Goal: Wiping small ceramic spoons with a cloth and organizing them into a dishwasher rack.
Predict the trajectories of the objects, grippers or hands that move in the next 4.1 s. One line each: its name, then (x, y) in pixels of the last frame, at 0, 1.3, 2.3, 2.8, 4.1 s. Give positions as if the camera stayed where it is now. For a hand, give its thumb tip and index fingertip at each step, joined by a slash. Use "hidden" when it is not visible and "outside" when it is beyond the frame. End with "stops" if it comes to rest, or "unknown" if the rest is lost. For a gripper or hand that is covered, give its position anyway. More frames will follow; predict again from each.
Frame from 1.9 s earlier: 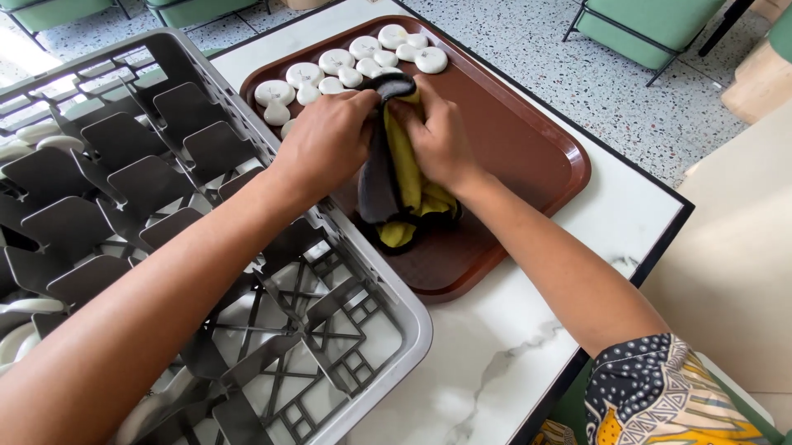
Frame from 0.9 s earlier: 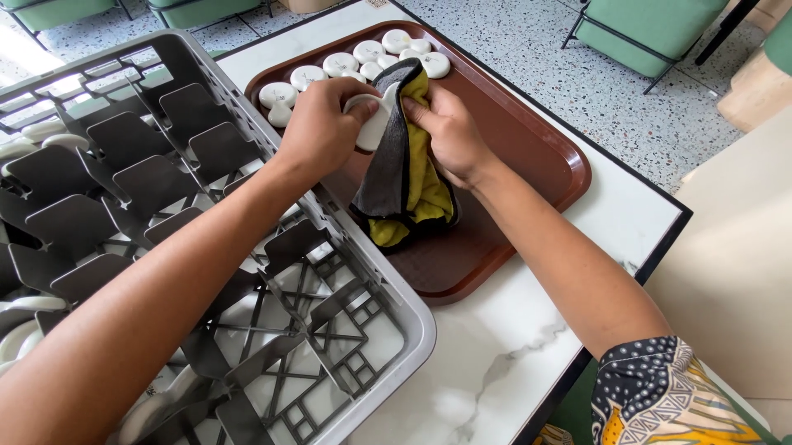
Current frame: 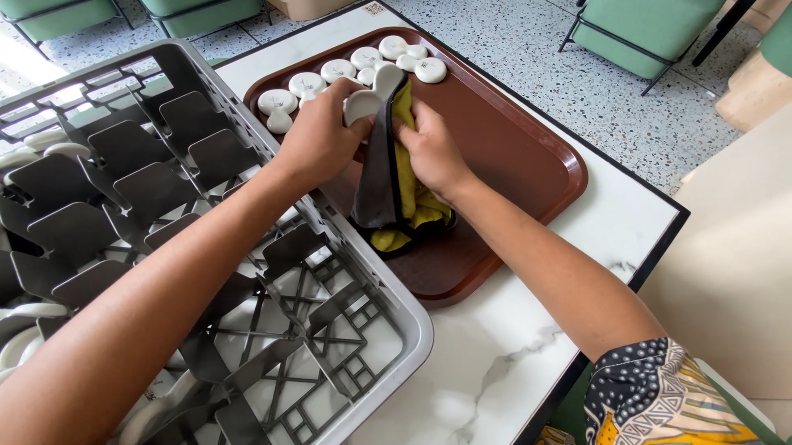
grey and yellow cloth: (396, 179) (410, 173) (411, 167) (409, 166) (411, 184)
white ceramic spoon: (372, 99) (393, 118) (386, 95) (383, 117) (384, 133)
left hand: (371, 120)/(367, 101) (396, 133)/(384, 114) (388, 121)/(368, 122) (383, 138)/(373, 120) (403, 162)/(363, 129)
right hand: (392, 115)/(379, 107) (410, 106)/(389, 117) (418, 91)/(401, 91) (413, 84)/(401, 83) (401, 139)/(385, 105)

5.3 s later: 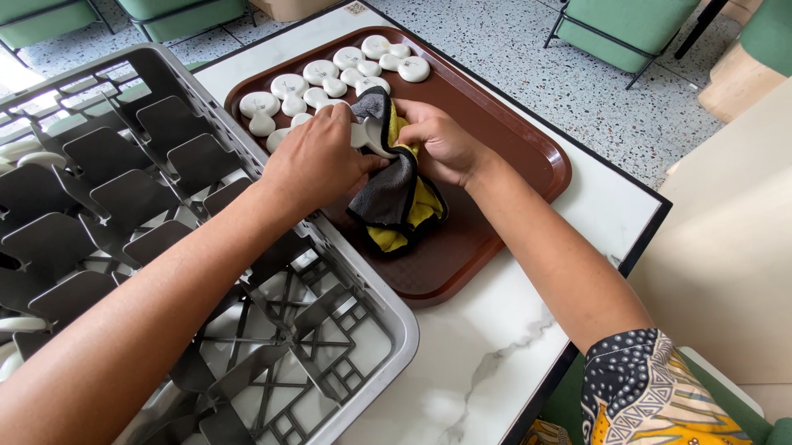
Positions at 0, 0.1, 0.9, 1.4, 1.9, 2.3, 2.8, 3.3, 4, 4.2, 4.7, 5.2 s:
white ceramic spoon: (369, 135) (369, 135) (369, 136) (370, 148) (376, 135) (370, 117) (374, 103) (385, 106) (373, 128) (367, 136) (362, 135) (342, 137)
left hand: (389, 170)/(344, 132) (389, 169)/(345, 132) (390, 159)/(346, 138) (391, 163)/(346, 145) (385, 151)/(340, 142) (376, 122)/(338, 144) (363, 109)/(342, 146) (359, 105)/(345, 160) (298, 105)/(272, 145) (298, 106)/(272, 145) (284, 104)/(272, 133) (262, 128)/(263, 145)
right hand: (393, 146)/(367, 105) (395, 146)/(368, 105) (380, 125)/(371, 103) (369, 133)/(371, 114) (407, 129)/(395, 111) (403, 133)/(408, 92) (367, 120)/(355, 108) (382, 101)/(381, 93) (374, 154)/(385, 114) (371, 161)/(375, 124) (373, 159)/(364, 121) (364, 149)/(347, 115)

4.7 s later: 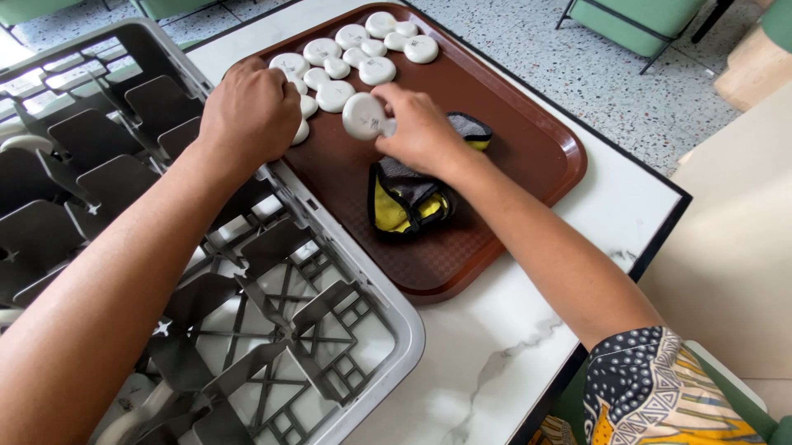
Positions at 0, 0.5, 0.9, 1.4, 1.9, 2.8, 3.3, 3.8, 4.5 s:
white ceramic spoon: (368, 117) (346, 119) (359, 126) (387, 111) (437, 83) (419, 84) (426, 71) (418, 71) (413, 69)
left hand: (284, 83)/(272, 114) (261, 108)/(262, 126) (261, 105)/(265, 128) (265, 103)/(267, 120) stops
right hand: (379, 143)/(369, 102) (370, 133)/(351, 96) (382, 131)/(361, 110) (405, 119)/(386, 95) (445, 101)/(446, 79) (406, 95)/(429, 74) (429, 87)/(432, 67) (423, 83)/(426, 64) (404, 88)/(401, 58)

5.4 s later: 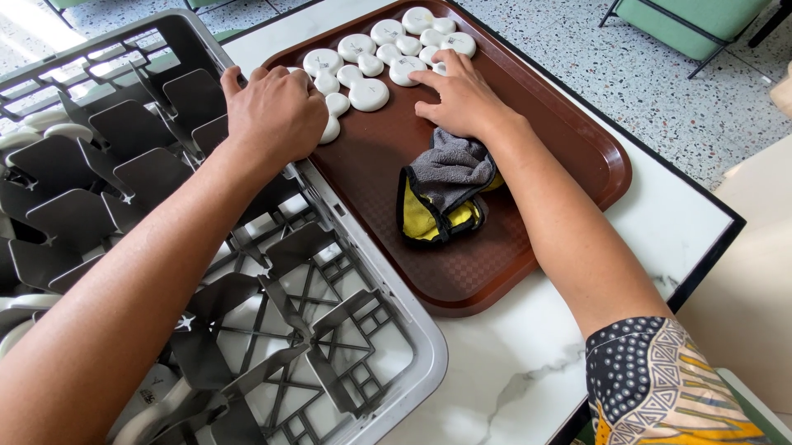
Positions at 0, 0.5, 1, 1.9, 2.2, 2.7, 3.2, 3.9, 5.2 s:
grey and yellow cloth: (447, 183) (447, 183) (447, 183) (447, 183) (447, 183) (447, 183) (447, 183) (447, 183) (452, 131)
white ceramic spoon: hidden hidden hidden hidden hidden (74, 93) (203, 33) (433, 88) (404, 91)
left hand: (302, 98)/(299, 110) (276, 50)/(275, 67) (174, 81)/(169, 89) (17, 137)/(20, 109) (13, 135)/(14, 109) (18, 137)/(11, 107) (220, 138)/(138, 36) (423, 114)/(399, 95) (395, 120)/(371, 103)
right hand: (417, 107)/(411, 75) (417, 79)/(412, 52) (292, 89)/(272, 61) (119, 138)/(114, 130) (117, 146)/(98, 137) (95, 109)/(74, 107) (188, 14)/(174, 11) (483, 51)/(446, 60) (464, 88)/(453, 81)

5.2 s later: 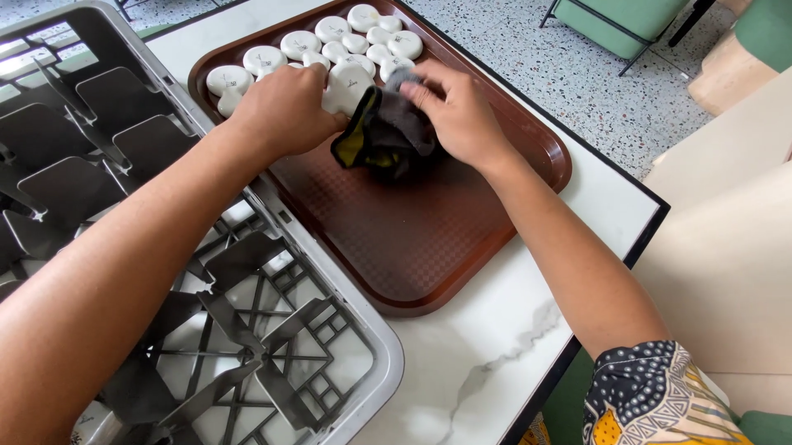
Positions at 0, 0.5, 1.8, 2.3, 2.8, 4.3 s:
grey and yellow cloth: (390, 127) (385, 146) (395, 119) (456, 142) (399, 111) (377, 139)
white ceramic spoon: (345, 88) (353, 79) (333, 41) (346, 20) (367, 77) (341, 122)
left hand: (338, 118)/(312, 101) (351, 110)/(319, 85) (346, 83)/(325, 80) (370, 73)/(381, 35) (369, 129)/(365, 119) (339, 127)/(334, 143)
right hand: (403, 85)/(393, 78) (422, 79)/(417, 85) (449, 52)/(455, 65) (454, 88)/(430, 99) (398, 80)/(414, 59) (366, 98)/(371, 94)

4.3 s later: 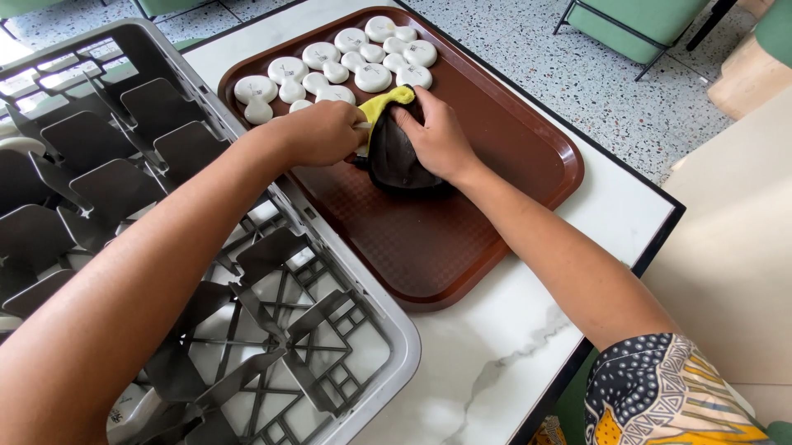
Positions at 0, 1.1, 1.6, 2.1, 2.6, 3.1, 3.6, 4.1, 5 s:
grey and yellow cloth: (398, 142) (397, 138) (399, 139) (398, 141) (409, 121) (391, 149) (395, 147) (402, 143) (407, 141)
white ceramic spoon: (363, 127) (376, 99) (368, 89) (369, 92) (349, 76) (373, 100) (377, 110) (377, 128) (377, 121)
left hand: (361, 132)/(356, 148) (378, 119)/(375, 110) (369, 108)/(380, 78) (368, 114)/(371, 102) (331, 79)/(333, 50) (358, 117)/(368, 115) (375, 135)/(372, 124) (367, 137)/(362, 138) (383, 156)/(385, 101)
right hand: (387, 104)/(392, 100) (382, 132)/(390, 86) (386, 111)/(389, 88) (382, 107)/(402, 111) (455, 60)/(467, 55) (379, 119)/(379, 107) (386, 115)/(387, 83) (400, 103)/(389, 96) (412, 115)/(400, 90)

